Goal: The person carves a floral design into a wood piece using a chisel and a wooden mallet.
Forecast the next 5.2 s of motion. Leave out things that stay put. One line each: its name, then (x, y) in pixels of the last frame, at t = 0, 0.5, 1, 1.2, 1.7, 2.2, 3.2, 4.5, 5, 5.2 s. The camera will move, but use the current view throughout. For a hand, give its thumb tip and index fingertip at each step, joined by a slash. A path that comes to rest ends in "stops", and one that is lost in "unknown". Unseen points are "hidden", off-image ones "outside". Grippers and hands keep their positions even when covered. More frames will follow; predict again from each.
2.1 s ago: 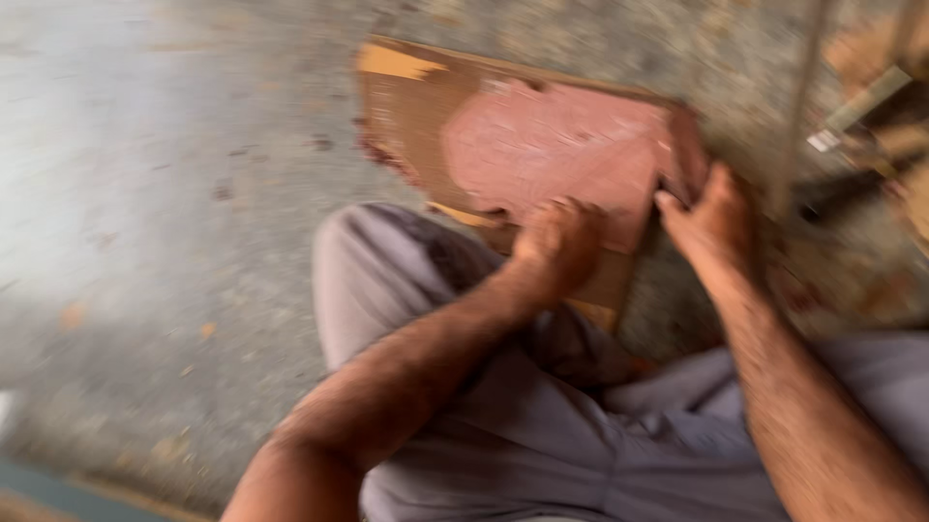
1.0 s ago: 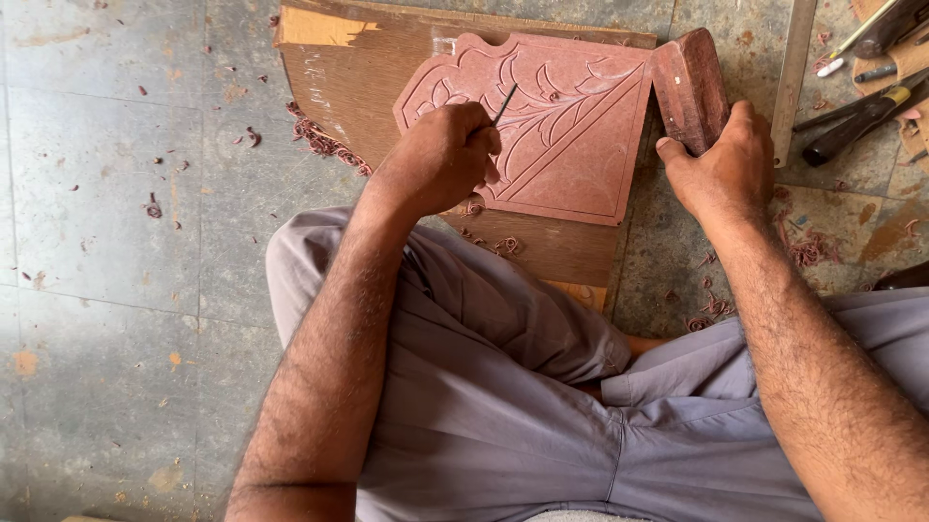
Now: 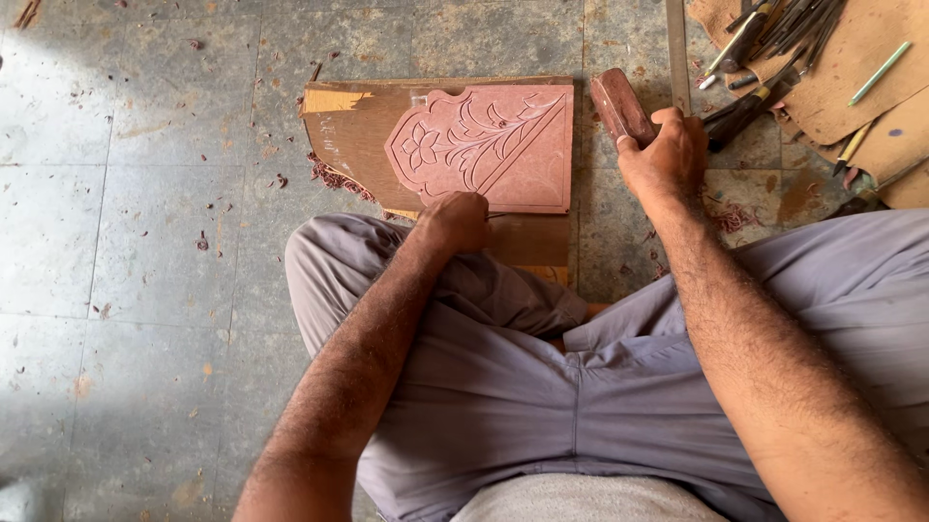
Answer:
wooden mallet: (633, 130) (634, 126) (639, 138) (639, 138) (639, 138) (639, 138) (639, 138) (685, 50) (698, 32) (695, 25)
thin metal chisel: (493, 216) (510, 244) (527, 272) (534, 283) (556, 277) (579, 270) hidden (458, 131) (484, 104) (510, 71)
left hand: (490, 232)/(477, 229) (449, 217)/(440, 222) (485, 244)/(477, 242) (515, 260)/(512, 261) (575, 288)/(561, 290) (570, 278)/(558, 275) (562, 232)/(555, 232) (466, 150)/(469, 127) (484, 97)/(483, 88) (504, 57)/(506, 43)
right hand: (624, 147)/(660, 121) (642, 135)/(671, 114) (622, 227)/(642, 198) (559, 373)/(562, 332) (536, 506)/(533, 455) (583, 355)/(584, 315) (648, 137)/(678, 106) (667, 89)/(699, 63) (677, 70)/outside (672, 65)/(693, 33)

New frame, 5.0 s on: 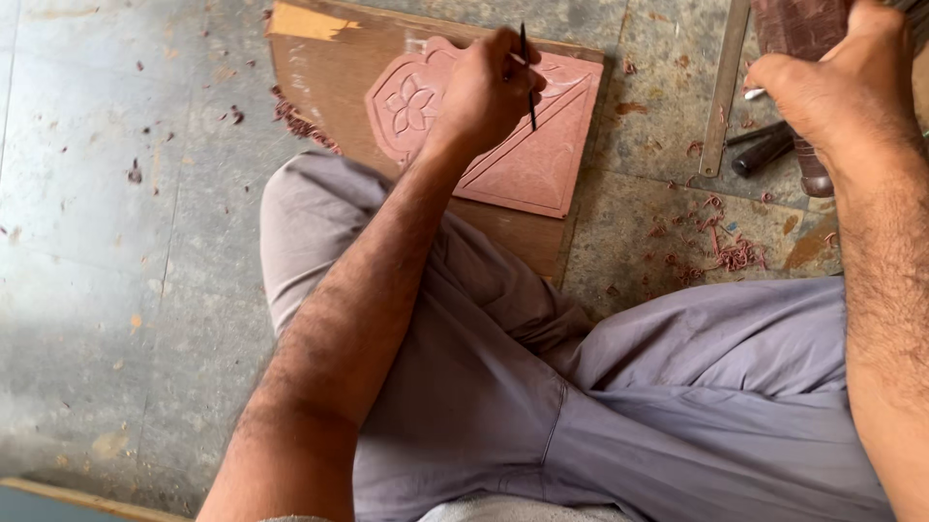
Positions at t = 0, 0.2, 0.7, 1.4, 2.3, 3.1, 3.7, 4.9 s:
wooden mallet: (803, 41) (797, 32) (756, 37) (610, 236) (616, 188) (619, 197) (617, 178) (674, 76)
thin metal chisel: (528, 78) (563, 44) (585, 34) (541, 114) (571, 120) (570, 124) (560, 32) outside
left hand: (530, 70)/(532, 59) (560, 26)/(566, 11) (589, 27)/(587, 25) (543, 102)/(565, 108) (566, 126)/(595, 113) (570, 117)/(598, 109) (593, 29)/(611, 19) outside
right hand: (768, 81)/outside (761, 74)/(790, 41) (707, 71)/outside (614, 264)/(621, 209) (606, 218)/(636, 163) (612, 223)/(635, 164) (606, 215)/(645, 181) (658, 118)/(708, 84)

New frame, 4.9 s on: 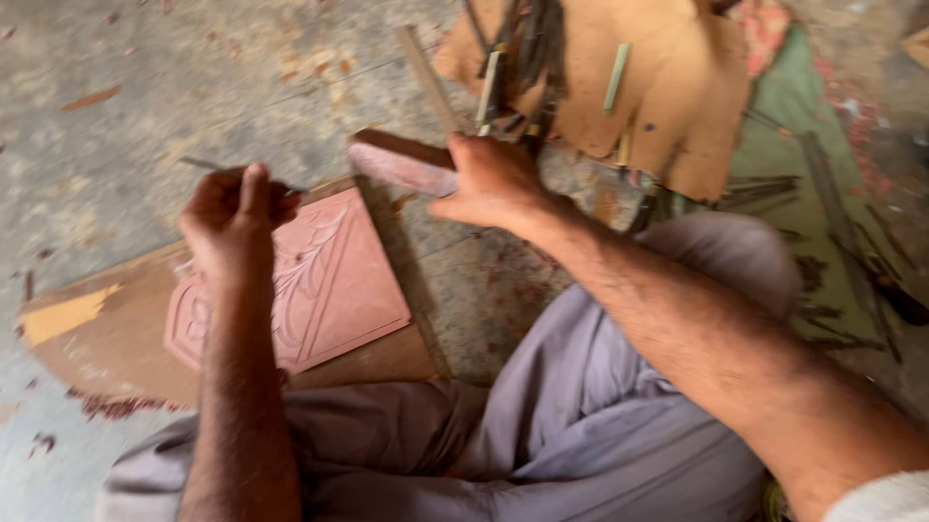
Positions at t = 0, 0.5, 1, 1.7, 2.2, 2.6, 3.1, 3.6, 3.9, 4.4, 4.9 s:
wooden mallet: (428, 168) (447, 147) (498, 157) (466, 159) (453, 154) (446, 155) (419, 160) (440, 155) (454, 152) (441, 129) (432, 112)
thin metal chisel: (235, 174) hidden hidden (529, 284) (314, 275) (274, 233) (331, 217) (382, 202) (409, 195) (375, 188) (333, 180)
left hand: (263, 168)/(269, 174) (519, 345)/(513, 357) (549, 338)/(548, 326) (527, 297)/(533, 303) (308, 283)/(321, 304) (247, 205)/(284, 213) (427, 258)/(432, 275) (447, 248)/(453, 256) (410, 224)/(420, 231) (341, 197)/(357, 210) (345, 201)/(344, 189)
right hand: (438, 208)/(458, 158) (457, 199)/(476, 153) (483, 215)/(512, 158) (450, 210)/(481, 157) (446, 198)/(474, 160) (447, 196)/(451, 150) (393, 210)/(410, 172) (283, 249)/(293, 204) (425, 202)/(439, 158) (439, 169)/(457, 125) (418, 149)/(459, 129)

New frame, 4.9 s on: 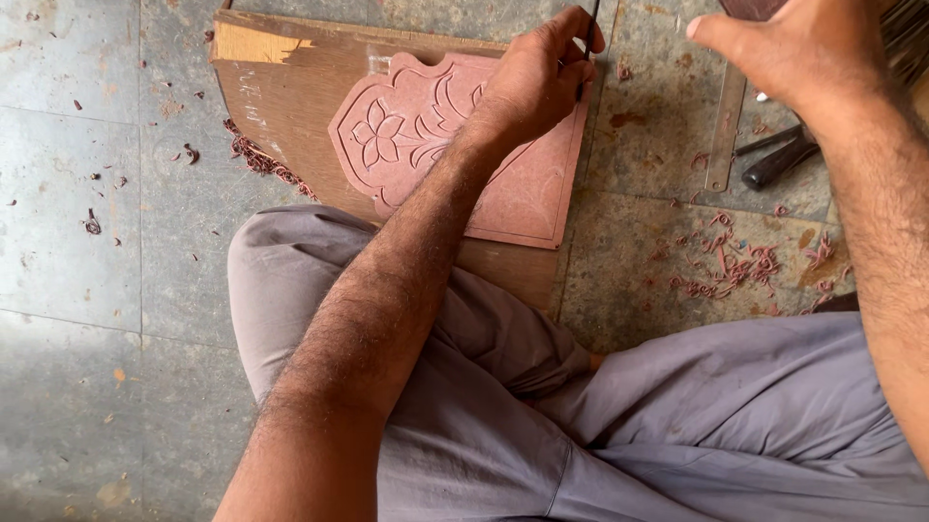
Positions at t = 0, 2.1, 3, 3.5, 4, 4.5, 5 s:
wooden mallet: (755, 9) (736, 27) (716, 34) (715, 37) (718, 36) (732, 26) (726, 26)
thin metal chisel: (592, 29) (592, 50) (587, 61) (585, 68) (573, 60) (583, 58) (583, 60)
left hand: (585, 62)/(595, 47) (578, 71)/(592, 71) (570, 80)/(584, 86) (573, 86)/(581, 91) (572, 82)/(577, 82) (572, 80)/(581, 82) (566, 88)/(579, 88)
right hand: (705, 47)/(760, 50) (695, 27)/(720, 13) (691, 47)/(728, 12) (682, 58)/(715, 19) (679, 68)/(729, 22) (685, 34)/(721, 15) (680, 46)/(727, 8)

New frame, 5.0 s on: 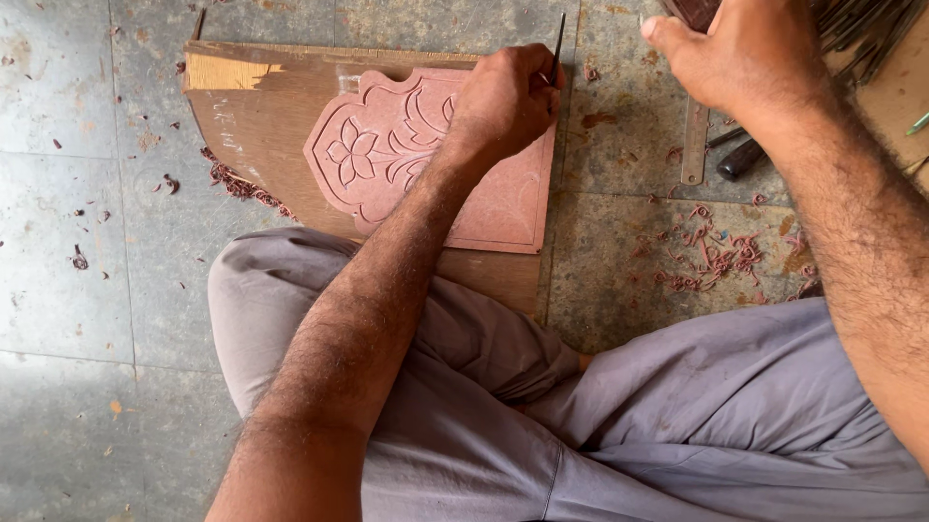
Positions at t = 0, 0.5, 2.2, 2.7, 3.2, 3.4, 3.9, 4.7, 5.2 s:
wooden mallet: (697, 13) (689, 12) (647, 18) (652, 19) (647, 22) (637, 29) (617, 37) stops
thin metal chisel: (556, 58) (559, 61) (555, 73) (549, 70) (544, 72) (548, 74) (548, 86) (541, 86) (537, 90)
left hand: (542, 87)/(555, 86) (548, 87)/(557, 92) (541, 99)/(554, 97) (536, 97)/(548, 98) (537, 98)/(546, 100) (538, 102)/(545, 99) (537, 105)/(546, 106) (537, 112)/(541, 113) (535, 112)/(538, 114)
right hand: (652, 37)/outside (644, 41)/outside (627, 56)/outside (621, 42)/outside (620, 44)/(652, 11) (621, 48)/(654, 6) (623, 66)/outside (611, 67)/(624, 2) (618, 78)/(628, 13)

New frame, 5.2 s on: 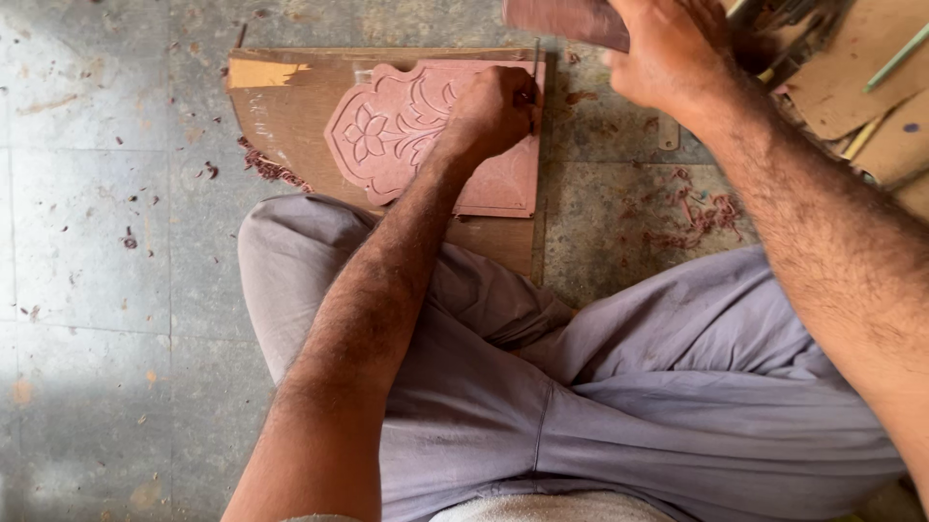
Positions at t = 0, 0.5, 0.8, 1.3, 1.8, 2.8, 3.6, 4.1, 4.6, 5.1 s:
thin metal chisel: (533, 81) (535, 86) (532, 85) (533, 92) (535, 96) (537, 93) (536, 96) (531, 95) (532, 98) (532, 104)
left hand: (532, 102)/(534, 105) (531, 108)/(532, 104) (533, 110)/(533, 108) (529, 110)/(533, 110) (533, 114)/(535, 115) (534, 123)/(537, 121) (533, 124)/(535, 121) stops
right hand: (607, 65)/(613, 4) (606, 62)/outside (599, 63)/outside (601, 62)/outside (616, 57)/outside (609, 71)/(611, 5) (623, 75)/(610, 8) (610, 70)/(608, 22) (612, 75)/(613, 24) (605, 77)/(616, 22)

